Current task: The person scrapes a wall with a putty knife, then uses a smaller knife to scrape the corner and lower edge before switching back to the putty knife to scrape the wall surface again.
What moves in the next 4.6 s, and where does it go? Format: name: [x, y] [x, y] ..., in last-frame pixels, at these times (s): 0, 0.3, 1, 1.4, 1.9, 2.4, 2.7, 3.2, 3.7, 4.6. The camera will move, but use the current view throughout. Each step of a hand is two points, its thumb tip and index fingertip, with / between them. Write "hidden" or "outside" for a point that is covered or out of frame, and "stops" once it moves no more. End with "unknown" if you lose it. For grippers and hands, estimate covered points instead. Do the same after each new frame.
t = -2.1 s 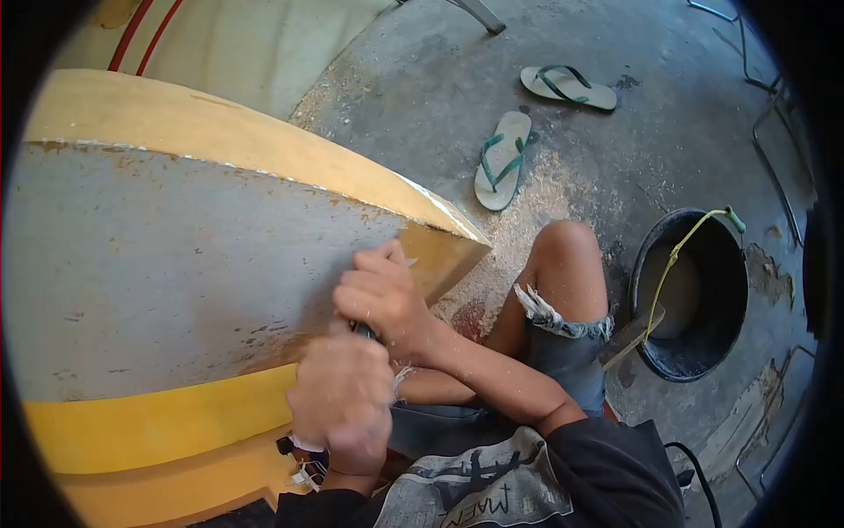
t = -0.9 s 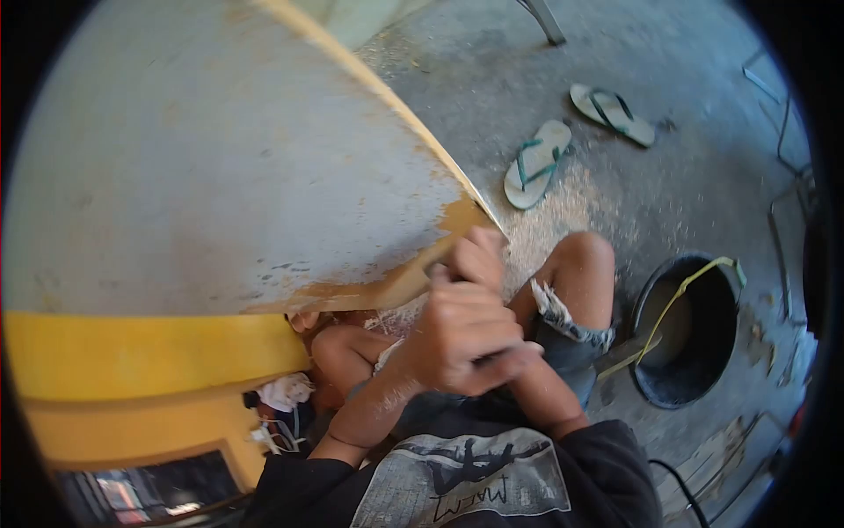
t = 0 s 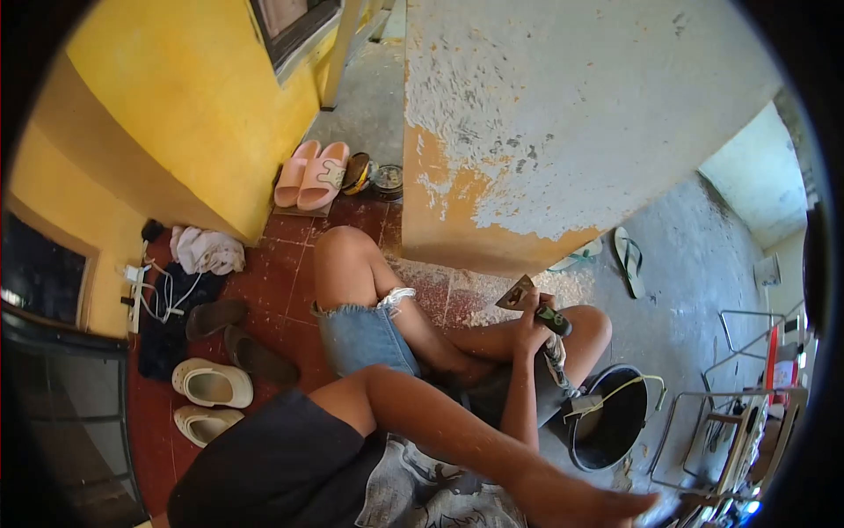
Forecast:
putty knife with green and black handle: [535, 308] [624, 328] [720, 290] [730, 260] [687, 286] [480, 331] [492, 360] [564, 254] [585, 250] [577, 253]
left hand: [661, 486]/outside outside outside [527, 330]/[522, 319] [456, 435]/[476, 425] [504, 352]/[510, 321] [514, 389]/[496, 380] [574, 324]/[544, 321] [612, 313]/[569, 308] [598, 313]/[560, 311]
right hand: [534, 290]/[531, 301] [622, 307]/[619, 299] [724, 270]/[718, 257] [739, 247]/[731, 229] [701, 276]/[690, 264] [460, 335]/[470, 306] [479, 348]/[490, 321] [532, 247]/[546, 253] [542, 241]/[557, 243] [539, 251]/[551, 250]

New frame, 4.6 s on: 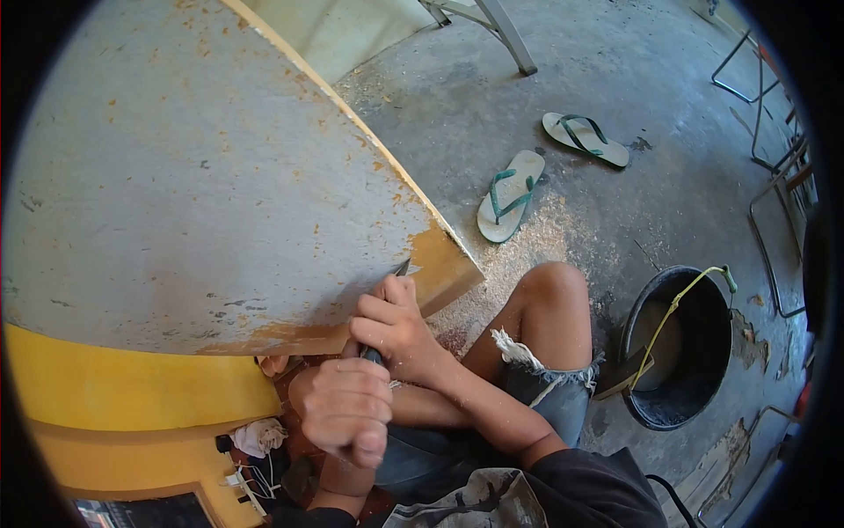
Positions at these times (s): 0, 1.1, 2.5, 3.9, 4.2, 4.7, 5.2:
putty knife with green and black handle: [380, 323] [380, 327] [387, 321] [383, 316] [393, 311] [384, 313] [383, 316]
left hand: [381, 436]/[378, 426] [395, 441]/[387, 428] [383, 423]/[382, 425] [381, 437]/[369, 435] [387, 433]/[375, 429] [366, 425]/[364, 426] [378, 429]/[371, 425]

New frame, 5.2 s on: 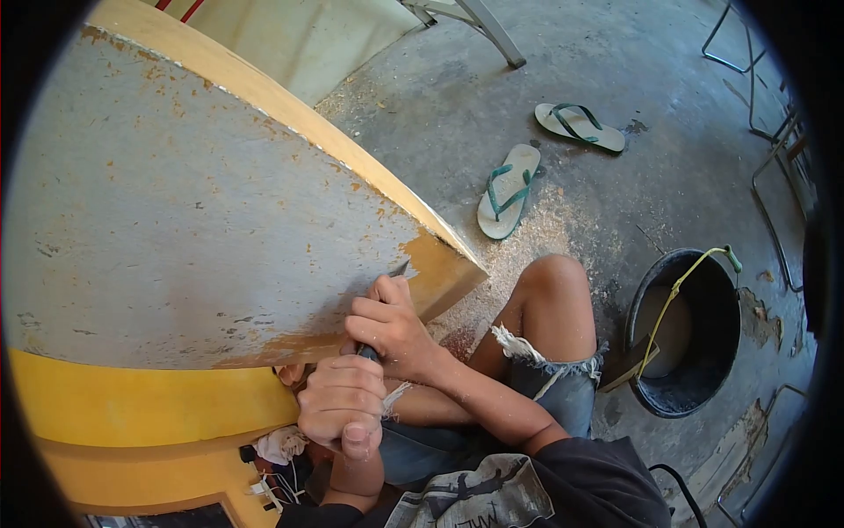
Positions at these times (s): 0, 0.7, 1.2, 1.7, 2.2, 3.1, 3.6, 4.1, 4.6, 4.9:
putty knife with green and black handle: [376, 323] [384, 319] [380, 325] [382, 322] [387, 323] [380, 323] [322, 313] [344, 328] [357, 323] [359, 317]
left hand: [366, 427]/[368, 424] [380, 415]/[382, 414] [377, 417]/[379, 417] [374, 402]/[379, 406] [396, 406]/[393, 409] [375, 403]/[377, 407] [284, 470]/[314, 447] [342, 470]/[350, 448] [347, 454]/[352, 438] [339, 436]/[353, 430]
right hand: [348, 349]/[362, 336] [357, 342]/[371, 330] [357, 352]/[370, 337] [360, 345]/[371, 332] [361, 352]/[377, 335] [358, 348]/[370, 332] [295, 340]/[304, 330] [314, 352]/[334, 350] [321, 348]/[345, 347] [325, 332]/[349, 336]

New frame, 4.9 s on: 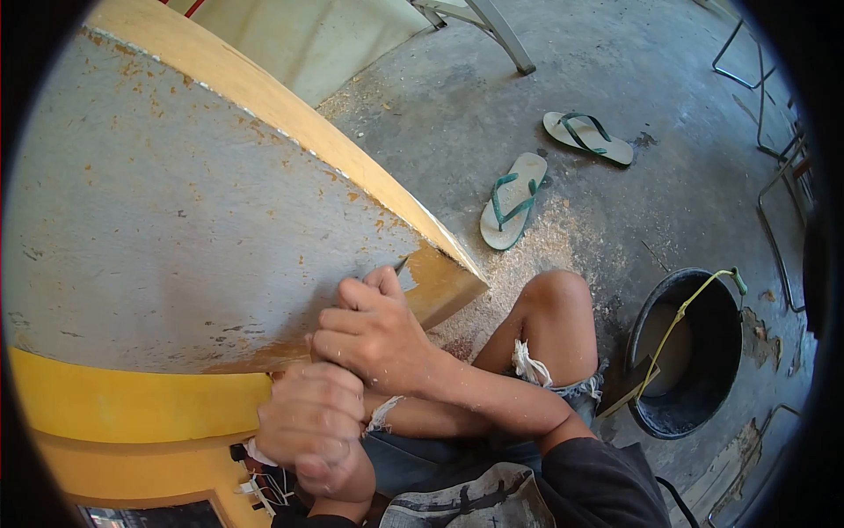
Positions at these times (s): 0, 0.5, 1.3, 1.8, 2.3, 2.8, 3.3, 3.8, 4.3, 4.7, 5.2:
putty knife with green and black handle: [353, 337] [355, 336] [367, 332] [362, 336] [364, 335] [372, 330] [381, 325] [388, 325] [387, 329] [384, 334] [389, 320]
left hand: [328, 470]/[344, 455] [325, 458]/[350, 451] [343, 478]/[352, 457] [330, 479]/[346, 462] [320, 465]/[343, 453] [338, 458]/[354, 446] [358, 466]/[366, 453] [376, 466]/[374, 457] [382, 475]/[379, 459] [365, 487]/[368, 471] [356, 445]/[366, 444]
right hand: [317, 348]/[343, 353] [319, 343]/[347, 351] [323, 335]/[355, 340] [324, 359]/[349, 345] [335, 345]/[355, 337] [341, 342]/[360, 331] [342, 341]/[369, 329] [345, 342]/[374, 329] [343, 342]/[369, 330] [346, 345]/[369, 334] [349, 331]/[376, 322]

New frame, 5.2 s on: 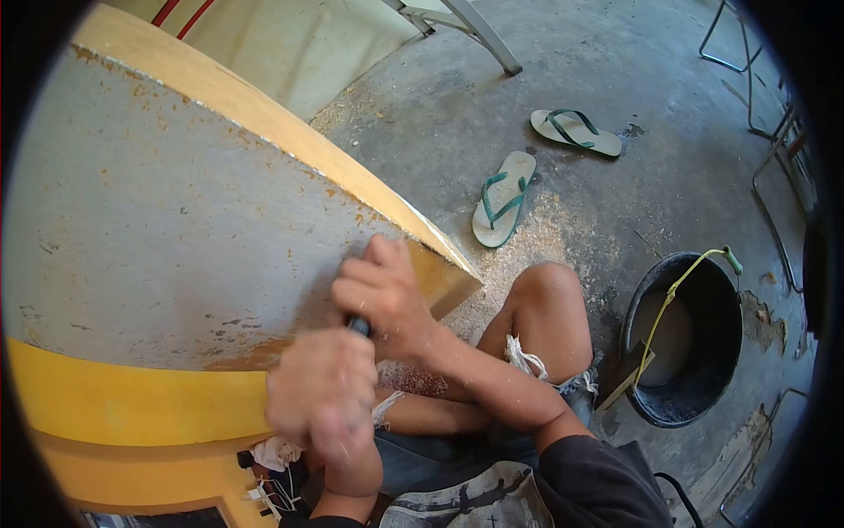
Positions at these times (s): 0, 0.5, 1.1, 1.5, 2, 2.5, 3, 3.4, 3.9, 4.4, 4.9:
left hand: [322, 407]/[343, 420] [332, 406]/[357, 410] [348, 433]/[359, 432] [348, 413]/[355, 424] [352, 414]/[360, 425] [362, 434]/[364, 429] [341, 411]/[355, 424] [345, 399]/[351, 417] [340, 384]/[353, 407] [338, 403]/[352, 416] [331, 400]/[349, 413]

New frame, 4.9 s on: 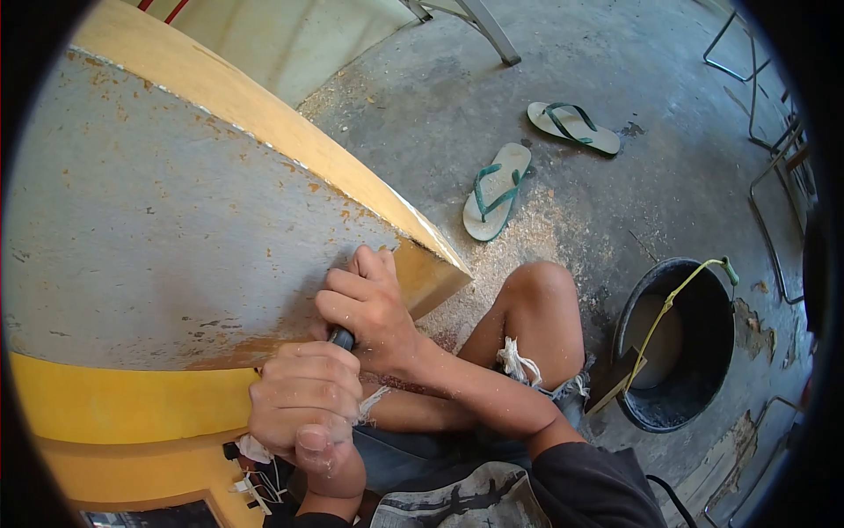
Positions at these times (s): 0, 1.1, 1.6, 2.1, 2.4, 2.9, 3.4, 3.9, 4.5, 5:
putty knife with green and black handle: [351, 314] [356, 326] [366, 301] [415, 424] [457, 400] [454, 377] [437, 359] [426, 361] [425, 335] [417, 350]
left hand: [317, 434]/[336, 433] [352, 452]/[348, 447] [310, 354]/[326, 374] [461, 468]/[442, 472] [453, 521]/[445, 510] [467, 442]/[461, 429] [429, 471]/[440, 466] [394, 356]/[416, 337] [414, 298]/[424, 290] [363, 396]/[378, 333]
right hand: [318, 332]/[337, 322] [313, 343]/[338, 331] [332, 332]/[342, 314] [447, 444]/[440, 414] [459, 408]/[455, 419] [445, 386]/[445, 394] [428, 365]/[426, 376] [441, 374]/[430, 397] [439, 356]/[435, 358] [413, 384]/[395, 378]

